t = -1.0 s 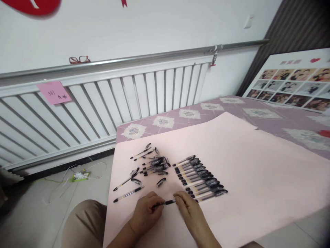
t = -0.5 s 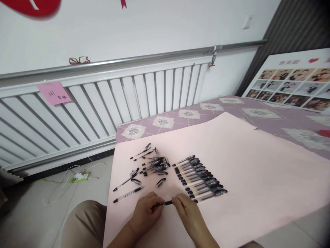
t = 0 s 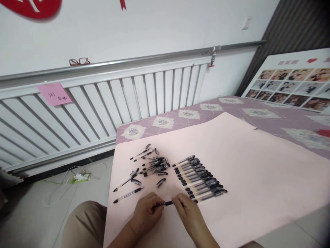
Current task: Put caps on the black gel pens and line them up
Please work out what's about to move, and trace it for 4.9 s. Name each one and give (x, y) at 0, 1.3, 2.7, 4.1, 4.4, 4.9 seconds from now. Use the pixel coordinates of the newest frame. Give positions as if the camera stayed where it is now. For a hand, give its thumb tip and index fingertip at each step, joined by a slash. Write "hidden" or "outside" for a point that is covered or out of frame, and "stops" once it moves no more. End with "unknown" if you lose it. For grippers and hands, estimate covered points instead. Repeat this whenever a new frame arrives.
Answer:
black gel pen: (163, 204) (162, 204) (151, 193) (160, 205) stops
black and clear pen cap: (161, 182) (161, 182) hidden (186, 200) (182, 203) (172, 203)
left hand: (159, 206)/(164, 204) (159, 207)/(164, 206) (152, 195)/(155, 190) (159, 208)/(167, 202) (160, 210)/(167, 204) (161, 209)/(166, 207)
right hand: (173, 197)/(176, 207) (173, 199)/(173, 204) (162, 185)/(157, 186) (182, 199)/(181, 197) (178, 202)/(177, 200) (170, 203)/(168, 201)

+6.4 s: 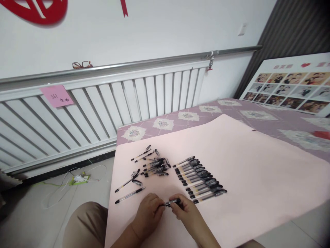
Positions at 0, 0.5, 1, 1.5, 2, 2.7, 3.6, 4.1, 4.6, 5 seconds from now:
black gel pen: (163, 205) (161, 203) (161, 203) (185, 201) (217, 204) (214, 200) (212, 203) (212, 202) (214, 198) (214, 198)
black and clear pen cap: (174, 202) (172, 201) (171, 201) (202, 199) (236, 204) (230, 198) (225, 198) (225, 197) (224, 194) (224, 194)
left hand: (162, 206)/(164, 208) (161, 204)/(163, 205) (160, 204)/(162, 204) (160, 205)/(163, 198) (161, 203)/(164, 203) stops
right hand: (171, 202)/(169, 200) (169, 200)/(167, 199) (169, 200)/(166, 200) (198, 197)/(196, 195) (230, 200)/(229, 196) (232, 199)/(230, 195) (224, 199)/(226, 192) (225, 198)/(228, 193) (193, 197)/(191, 192) (175, 200)/(172, 197)

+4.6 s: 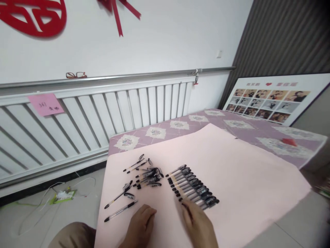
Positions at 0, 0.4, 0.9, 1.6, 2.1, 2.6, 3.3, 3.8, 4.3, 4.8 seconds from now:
black and clear pen cap: (129, 195) (129, 195) (129, 195) (129, 195) (129, 195) (127, 193) (143, 197) stops
left hand: (152, 214)/(157, 215) (150, 215)/(157, 215) (149, 215)/(156, 215) (128, 204)/(132, 201) (125, 206)/(128, 205) (124, 205)/(129, 204) (127, 208)/(129, 208) (127, 211)/(129, 211) (128, 214)/(131, 213) (128, 214)/(130, 213)
right hand: (184, 207)/(182, 202) (167, 211)/(164, 209) (164, 212)/(163, 212) (163, 213)/(162, 211) (157, 205)/(156, 207) (131, 195)/(127, 195) (146, 199)/(144, 199) (137, 211)/(132, 208) (135, 214)/(135, 216) (134, 212)/(134, 216)

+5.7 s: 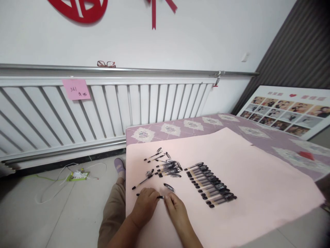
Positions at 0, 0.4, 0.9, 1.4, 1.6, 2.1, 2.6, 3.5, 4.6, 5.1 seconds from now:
black gel pen: (152, 196) (151, 197) (155, 194) (155, 195) (155, 195) (155, 195) (156, 194) (155, 192) (155, 192) (158, 195)
black and clear pen cap: (169, 187) (169, 187) (169, 187) (169, 187) (169, 187) (169, 187) (169, 186) (180, 185) (165, 190) (167, 190)
left hand: (157, 197)/(160, 197) (157, 197)/(160, 197) (157, 194)/(159, 192) (157, 195)/(159, 194) (157, 195)/(158, 195) (157, 195)/(158, 195) (157, 194)/(160, 192) stops
right hand: (165, 196)/(166, 203) (164, 196)/(165, 203) (168, 192)/(169, 202) (168, 193)/(166, 193) (168, 193)/(168, 202) (168, 193)/(168, 200) (175, 186)/(172, 191) (179, 184)/(180, 179) (163, 189)/(165, 186) (165, 190)/(166, 185)

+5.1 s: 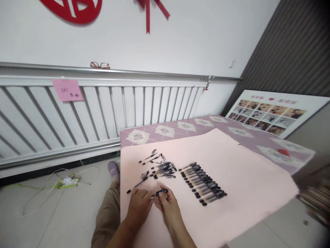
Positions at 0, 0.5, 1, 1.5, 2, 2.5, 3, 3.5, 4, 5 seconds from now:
black gel pen: (154, 196) (200, 198) (224, 208) (219, 207) (219, 205) stops
black and clear pen cap: (162, 192) (213, 195) (238, 205) (232, 203) (230, 201) stops
left hand: (152, 197)/(155, 192) (150, 201)/(152, 193) (151, 201)/(152, 195) (151, 202)/(152, 195) (151, 199)/(153, 195) (149, 194)/(153, 193) (141, 174)/(144, 172) (145, 174)/(143, 170) unknown
right hand: (160, 191)/(161, 186) (209, 193)/(211, 189) (233, 202)/(234, 198) (228, 203)/(228, 196) (226, 200)/(227, 195) (179, 204)/(175, 199) (170, 212)/(164, 205) stops

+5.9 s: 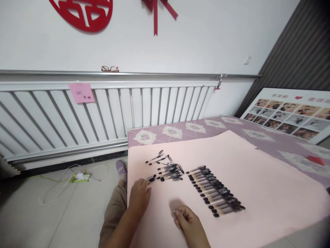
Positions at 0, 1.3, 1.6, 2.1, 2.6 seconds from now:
black gel pen: (143, 185) (164, 217) (164, 219) (165, 221) (165, 222)
left hand: (149, 189)/(151, 186) (163, 219)/(171, 218) (164, 220)/(172, 218) (168, 222)/(174, 220) (168, 223)/(173, 222)
right hand: (174, 209)/(177, 218) (183, 214)/(183, 220) (181, 220)/(181, 220) (181, 223)/(179, 224) (180, 224)/(179, 227)

